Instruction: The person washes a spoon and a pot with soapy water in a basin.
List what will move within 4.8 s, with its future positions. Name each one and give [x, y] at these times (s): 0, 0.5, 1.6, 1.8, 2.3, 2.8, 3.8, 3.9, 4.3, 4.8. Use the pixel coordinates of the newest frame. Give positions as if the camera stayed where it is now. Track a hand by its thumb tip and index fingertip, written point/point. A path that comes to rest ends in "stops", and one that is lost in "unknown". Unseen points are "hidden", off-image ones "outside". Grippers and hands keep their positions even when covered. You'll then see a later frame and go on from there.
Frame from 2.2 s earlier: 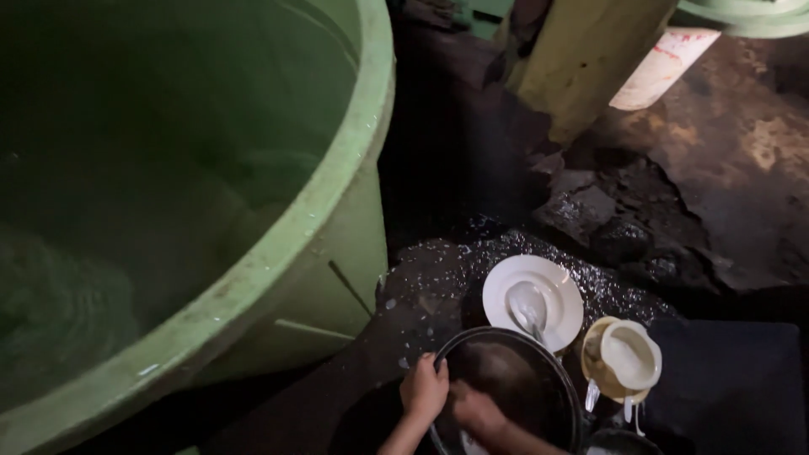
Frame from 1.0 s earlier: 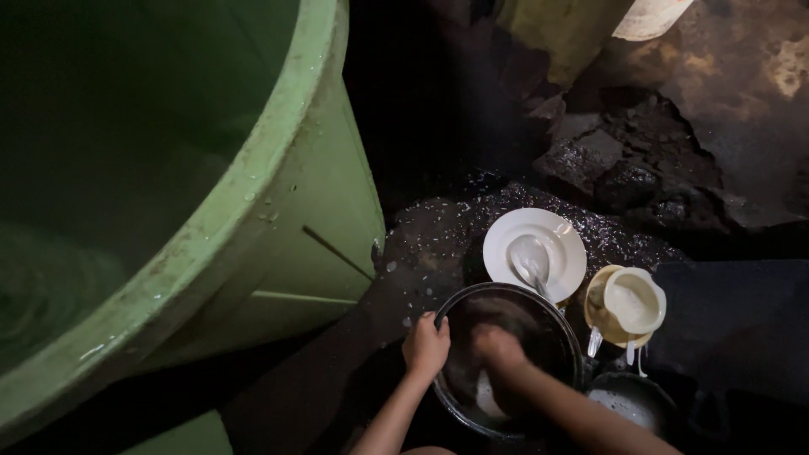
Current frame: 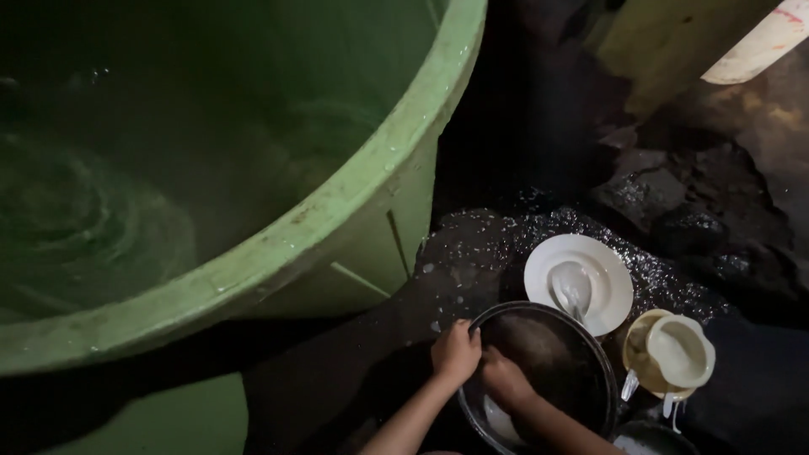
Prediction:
large dark metal pot: [537, 380] [536, 379] [538, 378] [539, 376] [540, 380] [544, 380] [505, 356] [489, 354] [462, 354] [473, 353]
left hand: [477, 329]/[472, 325] [476, 327]/[470, 323] [476, 326]/[472, 325] [477, 326]/[471, 326] [477, 329]/[472, 327] [480, 328]/[474, 324] [436, 350]/[437, 342] [417, 360]/[416, 352] [389, 380]/[391, 376] [401, 368]/[404, 358]
right hand: [490, 368]/[488, 360] [497, 350]/[498, 344] [502, 350]/[501, 343] [495, 352]/[495, 346] [512, 352]/[513, 346] [514, 347]/[516, 346] [489, 363]/[484, 357] [481, 356]/[479, 354] [450, 359]/[441, 357] [462, 346]/[458, 341]

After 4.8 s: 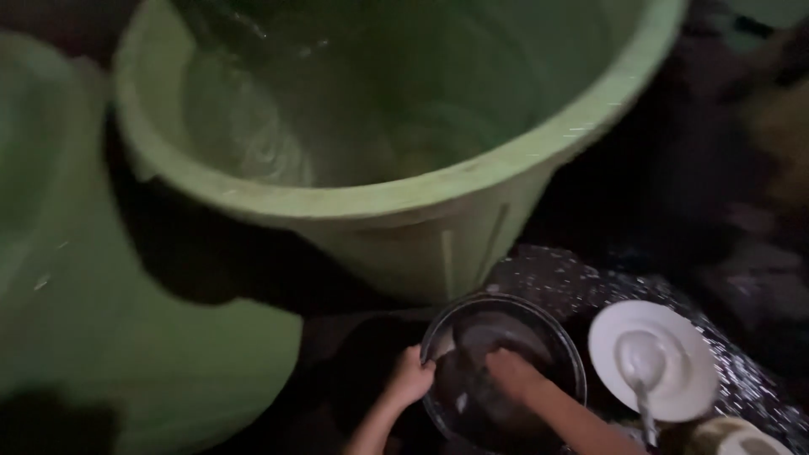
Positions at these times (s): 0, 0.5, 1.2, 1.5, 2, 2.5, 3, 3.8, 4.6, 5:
large dark metal pot: [503, 375] [526, 394] [534, 397] [541, 388] [555, 388] [664, 367] outside outside outside outside
left hand: [431, 361]/[437, 354] [461, 357]/[467, 351] [468, 360]/[470, 350] [474, 353]/[477, 343] [485, 347]/[484, 344] [582, 299]/[583, 296] [665, 360]/[678, 352] [665, 378]/[726, 345] [592, 411]/[622, 381] [574, 422]/[595, 390]
right hand: [492, 372]/[489, 366] [519, 390]/[518, 392] [530, 391]/[524, 392] [536, 391]/[534, 392] [546, 394]/[545, 395] [660, 392]/[663, 391] [722, 421]/[715, 412] [686, 398]/[689, 386] outside/[543, 454] outside

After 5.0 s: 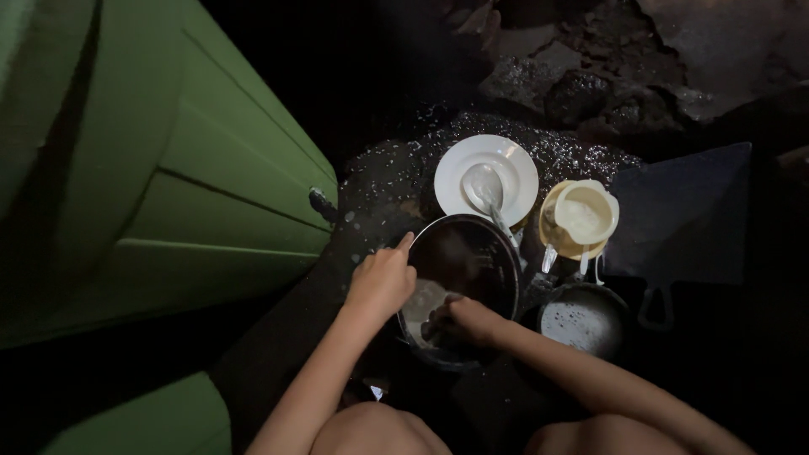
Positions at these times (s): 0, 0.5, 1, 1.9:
large dark metal pot: [458, 292] [455, 293] [465, 283] [473, 287]
left hand: [404, 269]/[409, 233] [414, 268]/[405, 234] [433, 258]/[432, 230] [466, 261]/[469, 223]
right hand: [449, 325]/[436, 318] [443, 322]/[441, 318] [462, 307]/[451, 301] [460, 299]/[455, 291]

